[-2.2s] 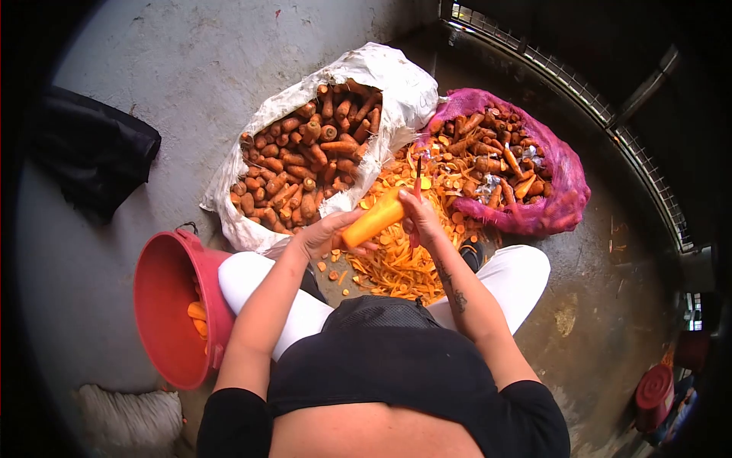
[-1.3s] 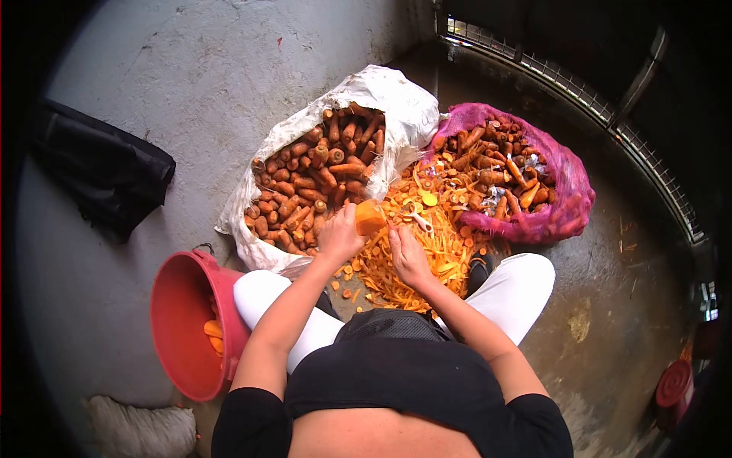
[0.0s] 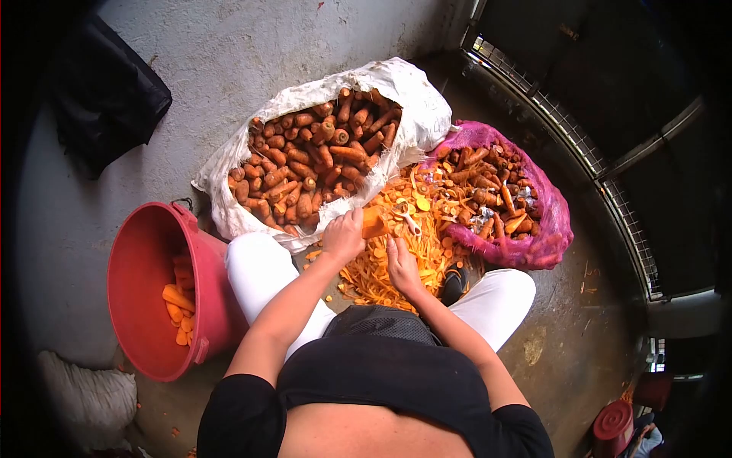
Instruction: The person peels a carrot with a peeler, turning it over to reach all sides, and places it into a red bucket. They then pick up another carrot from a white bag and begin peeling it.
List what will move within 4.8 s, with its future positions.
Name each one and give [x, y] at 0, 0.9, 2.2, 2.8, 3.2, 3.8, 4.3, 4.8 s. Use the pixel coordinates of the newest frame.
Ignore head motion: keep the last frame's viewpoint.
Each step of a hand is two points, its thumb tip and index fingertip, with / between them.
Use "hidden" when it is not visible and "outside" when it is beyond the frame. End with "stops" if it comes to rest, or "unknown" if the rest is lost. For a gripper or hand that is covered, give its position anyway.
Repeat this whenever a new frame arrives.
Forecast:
large peeled carrot: [368, 223] [367, 222] [368, 235] [368, 241] [362, 247] [364, 240] [372, 224] [372, 222]
red-handled knife: [387, 231] [385, 231] [384, 239] [385, 246] [387, 241] [415, 250] [392, 236] [389, 232]
left hand: [357, 235]/[356, 214] [356, 234]/[356, 216] [368, 254]/[360, 234] [367, 257]/[368, 241] [362, 256]/[369, 251] [366, 260]/[370, 239] [358, 234]/[362, 214] [356, 230]/[361, 216]
right hand: [391, 242]/[391, 248] [387, 241]/[387, 245] [388, 248]/[390, 255] [389, 255]/[391, 260] [392, 251]/[393, 254] [415, 247]/[412, 266] [393, 242]/[392, 254] [391, 239]/[391, 247]

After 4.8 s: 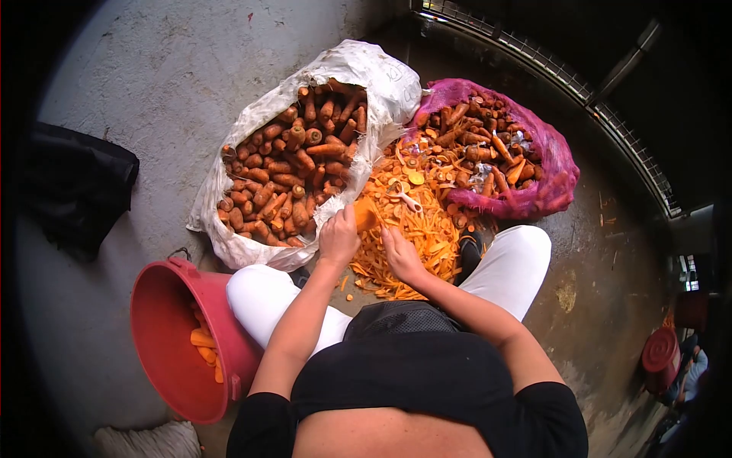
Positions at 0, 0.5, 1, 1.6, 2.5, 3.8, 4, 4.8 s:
large peeled carrot: [361, 216] [363, 216] [363, 216] [366, 215] [365, 225] [377, 231] [375, 227] [363, 213]
red-handled knife: [380, 223] [381, 222] [379, 221] [383, 223] [386, 227] [413, 218] [408, 204] [395, 210]
left hand: [348, 229]/[348, 214] [352, 229]/[352, 216] [354, 231]/[352, 214] [358, 232]/[353, 214] [369, 244]/[369, 224] [386, 255]/[386, 226] [376, 243]/[372, 218] [357, 227]/[350, 204]
right hand: [384, 231]/[387, 238] [384, 230]/[389, 237] [384, 228]/[387, 236] [385, 227]/[388, 237] [391, 235]/[395, 238] [411, 216]/[418, 227] [409, 208]/[410, 227] [393, 217]/[396, 223]

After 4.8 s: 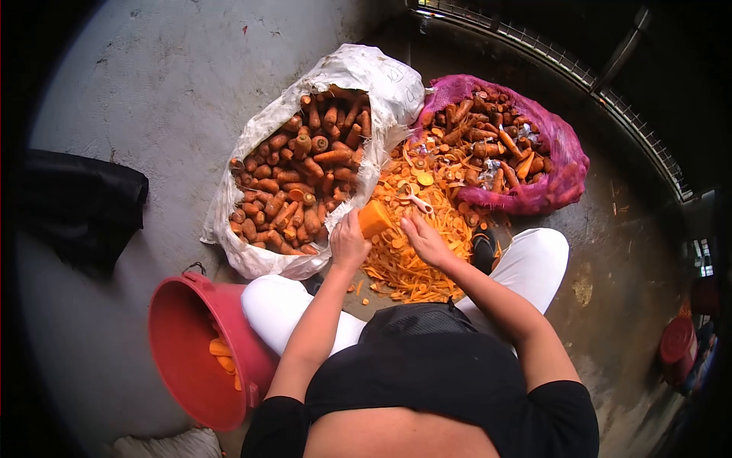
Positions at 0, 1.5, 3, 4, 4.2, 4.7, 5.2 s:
large peeled carrot: [371, 220] [363, 225] [373, 249] [380, 259] [380, 258] stops
red-handled knife: [403, 215] [388, 231] [397, 245] [403, 246] [421, 217] [416, 220] [409, 226]
left hand: [366, 234]/[357, 212] [376, 239]/[365, 217] [371, 272]/[389, 253] [367, 287]/[395, 272] [365, 279]/[392, 266] [370, 277]/[394, 261] [377, 274]/[394, 267]
right hand: [400, 223]/[405, 228] [397, 240]/[404, 240] [410, 252]/[419, 249] [411, 253]/[417, 247] [424, 222]/[420, 212] [401, 248]/[398, 219] [401, 237]/[396, 226]

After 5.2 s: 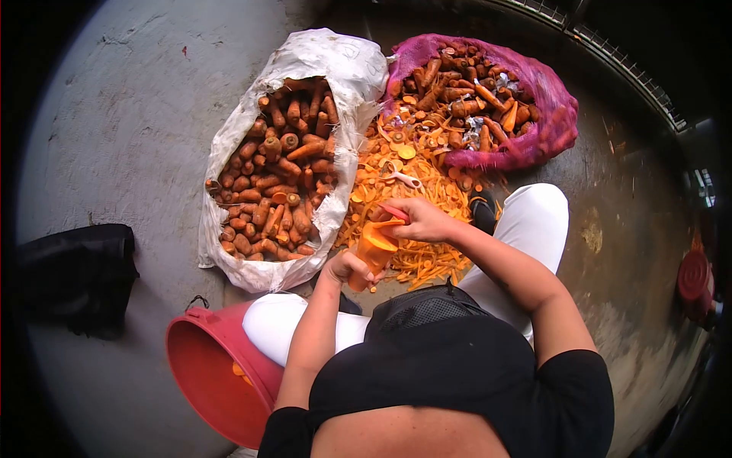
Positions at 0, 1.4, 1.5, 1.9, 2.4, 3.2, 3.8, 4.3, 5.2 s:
large peeled carrot: [373, 252] [343, 216] [343, 216] [351, 226] [353, 232] [366, 250] [348, 238] [339, 233] [357, 238]
red-handled knife: [391, 218] [354, 227] [354, 228] [391, 206] [373, 222] [407, 188] [393, 189] [385, 201] [383, 210]
left hand: [368, 275]/[387, 263] [354, 218]/[333, 206] [352, 219]/[332, 207] [358, 228]/[339, 214] [366, 249]/[354, 222] [373, 272]/[374, 252] [324, 221]/[355, 219] [349, 227]/[322, 229] [368, 241]/[352, 223]
right hand: [385, 232]/[378, 220] [366, 239]/[381, 236] [365, 240]/[381, 236] [393, 207]/[403, 209] [381, 229]/[389, 227] [408, 198]/[413, 196] [395, 189]/[396, 207] [377, 206]/[383, 215] [367, 235]/[372, 224]

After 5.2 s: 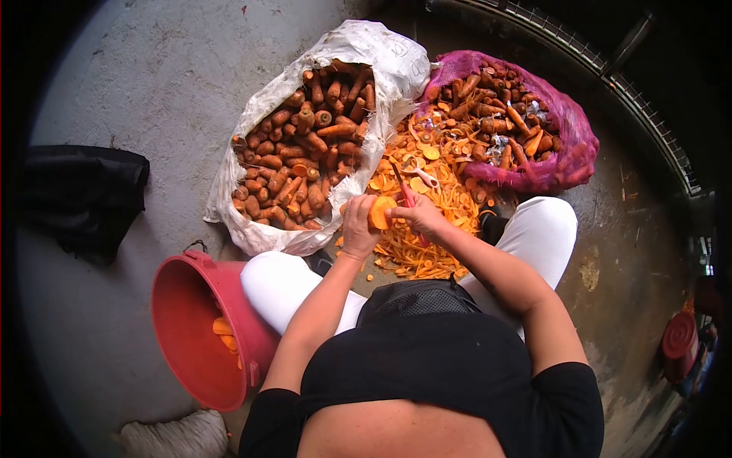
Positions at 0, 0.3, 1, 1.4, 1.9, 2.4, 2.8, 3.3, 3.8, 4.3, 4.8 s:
large peeled carrot: [375, 212] [372, 211] [199, 242] hidden hidden hidden hidden hidden hidden hidden hidden
red-handled knife: [405, 190] [414, 182] [414, 199] [418, 198] [417, 207] [419, 213] [416, 203] [404, 159] [383, 191] stops
thick unpeeled carrot: hidden hidden hidden hidden hidden hidden [305, 197] [331, 164] [352, 181] [354, 180] [359, 179]
left hand: [383, 218]/[374, 196] [375, 196]/[365, 190] [173, 254]/[185, 233] [172, 267]/[170, 263] [280, 168]/[286, 173] [322, 187]/[302, 196] [319, 190]/[313, 196] [340, 169]/[345, 166] [359, 192]/[342, 169] stops
right hand: [386, 209]/[392, 202] [402, 182]/[400, 185] [401, 202]/[402, 204] [407, 205]/[407, 206] [411, 212]/[417, 212] [411, 214]/[418, 214] [410, 205]/[415, 206] [403, 160]/[401, 175] [386, 194]/[389, 206] [382, 184]/[382, 193] [386, 186]/[387, 192]

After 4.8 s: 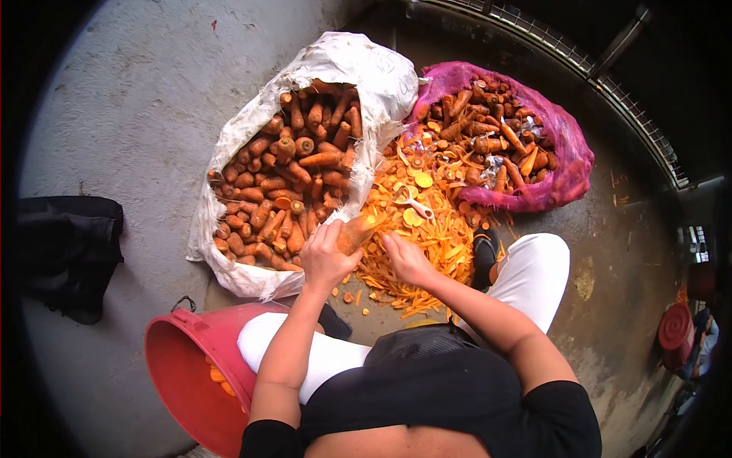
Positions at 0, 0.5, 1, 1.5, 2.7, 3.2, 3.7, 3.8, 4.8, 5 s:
red-handled knife: [381, 234] [399, 229] [409, 238] stops
thick unpeeled carrot: [356, 234] [337, 227] [329, 226] [339, 222] [348, 236] [371, 250] [379, 265] [381, 265] [364, 267] [352, 252]
pale pink peeler: [417, 206] [417, 206] [415, 201] [418, 187] [394, 190] [383, 251] [383, 270] [384, 270] [419, 158] [404, 179]
left hand: [356, 248]/[340, 222] [348, 223]/[343, 215] [327, 216]/[335, 221] [332, 208]/[344, 212] [331, 215]/[359, 222] [354, 228]/[377, 230] [365, 230]/[386, 235] [366, 232]/[387, 237] [350, 245]/[379, 247] [335, 231]/[361, 233]
right hand: [386, 239]/[385, 242] [403, 238]/[413, 237] [411, 207]/[420, 204] [413, 199]/[421, 196] [406, 171]/[409, 205] [376, 215]/[400, 224] [374, 233]/[397, 239] [374, 235]/[395, 240] [415, 171]/[429, 179] [405, 158]/[420, 170]

